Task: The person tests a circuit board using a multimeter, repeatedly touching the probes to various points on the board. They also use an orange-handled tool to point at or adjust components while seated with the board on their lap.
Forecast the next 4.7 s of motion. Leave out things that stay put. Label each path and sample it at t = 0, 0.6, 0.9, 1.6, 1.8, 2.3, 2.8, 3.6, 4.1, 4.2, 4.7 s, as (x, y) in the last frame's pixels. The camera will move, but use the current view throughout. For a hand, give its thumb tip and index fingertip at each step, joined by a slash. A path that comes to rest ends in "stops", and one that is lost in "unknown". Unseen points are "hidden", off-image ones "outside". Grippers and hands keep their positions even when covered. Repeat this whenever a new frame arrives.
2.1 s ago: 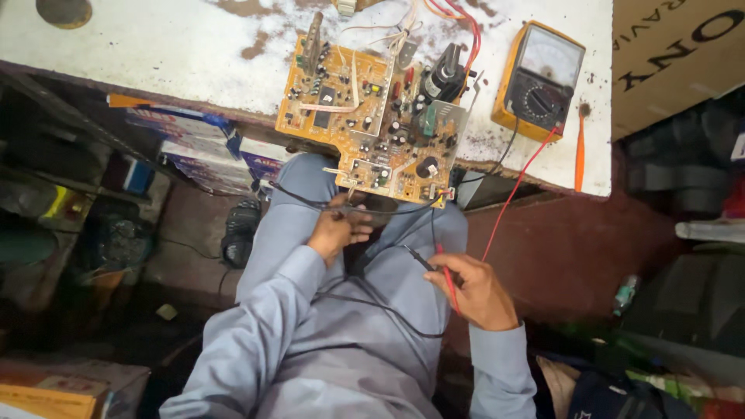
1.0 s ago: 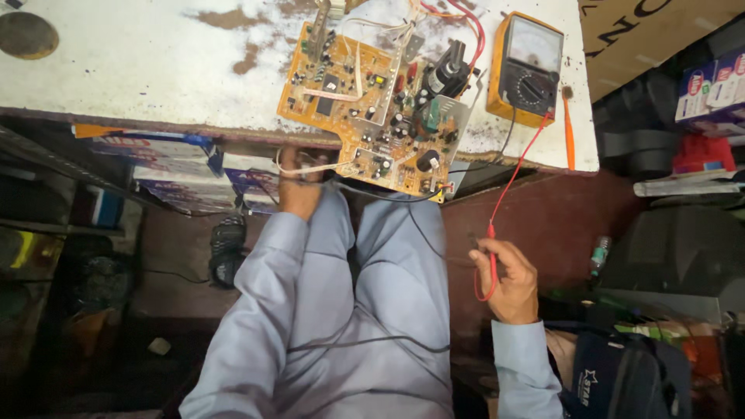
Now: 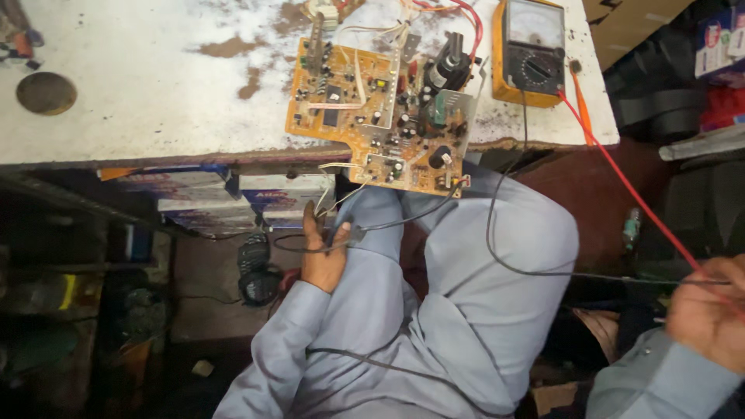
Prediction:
yellow circuit board: (382, 116) (382, 116) (382, 116) (382, 116) (388, 115) (390, 122) (400, 113) (397, 138) (392, 137) stops
red and black multimeter probes: (722, 286) (690, 179) (658, 162) (641, 156) (621, 176) (545, 216) (533, 245) hidden hidden hidden hidden
black power cord: (349, 236) (345, 244) (365, 221) (401, 192) (401, 193) (419, 203) (444, 199) stops
left hand: (346, 227)/(309, 201) (344, 250)/(329, 215) (390, 263)/(380, 224) (394, 219)/(413, 193) (398, 218)/(414, 192) (410, 216)/(435, 205) (396, 204)/(377, 155) (408, 216)/(402, 167) stops
right hand: outside (707, 195)/(696, 189) (669, 173)/(661, 170) (649, 171)/(637, 170) (619, 189)/(615, 187) (537, 221)/(545, 208) (520, 250)/(530, 238) (495, 197)/(497, 188) (478, 182)/(481, 170) (477, 182)/(480, 170) (490, 182)/(492, 174)

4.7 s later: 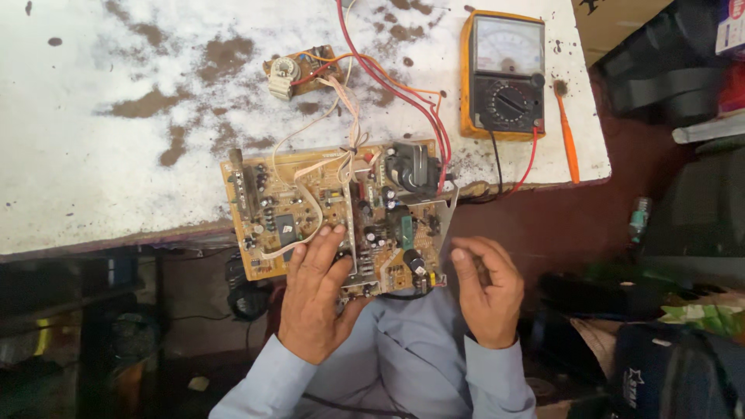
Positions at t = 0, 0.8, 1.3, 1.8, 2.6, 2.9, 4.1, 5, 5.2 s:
yellow circuit board: (338, 221) (336, 220) (337, 218) (339, 219) (338, 219) (335, 219) (339, 226) (352, 228) (353, 228)
orange toothbrush: (567, 133) (567, 129) (497, 202) (484, 189) (477, 188) (477, 192) (475, 200) (472, 176) (432, 164)
left hand: (367, 297)/(349, 260) (368, 297)/(351, 259) (367, 295)/(352, 258) (368, 296)/(355, 259) (370, 295)/(355, 259) (370, 294)/(353, 258) (367, 305)/(353, 267) (376, 304)/(365, 266) (376, 305)/(365, 266)
right hand: (456, 254)/(458, 242) (582, 144)/(588, 148) (509, 208)/(511, 198) (489, 184)/(480, 178) (478, 188)/(471, 184) (483, 192)/(471, 188) (473, 198)/(475, 193) (495, 176)/(492, 170) (455, 169)/(441, 165)

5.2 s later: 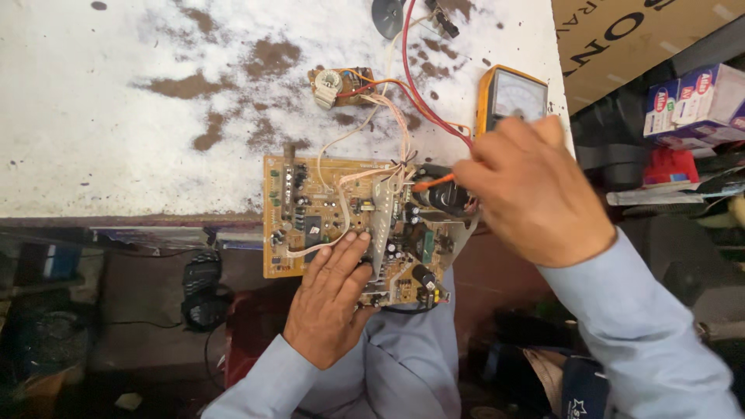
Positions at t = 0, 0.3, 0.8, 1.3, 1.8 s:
orange toothbrush: (452, 178) (451, 179) (480, 137) (474, 245) (415, 274)
right hand: (481, 184)/(470, 178) (472, 172)/(475, 172) (513, 154)/(513, 144) (488, 263)/(494, 250) (417, 291)/(427, 270)

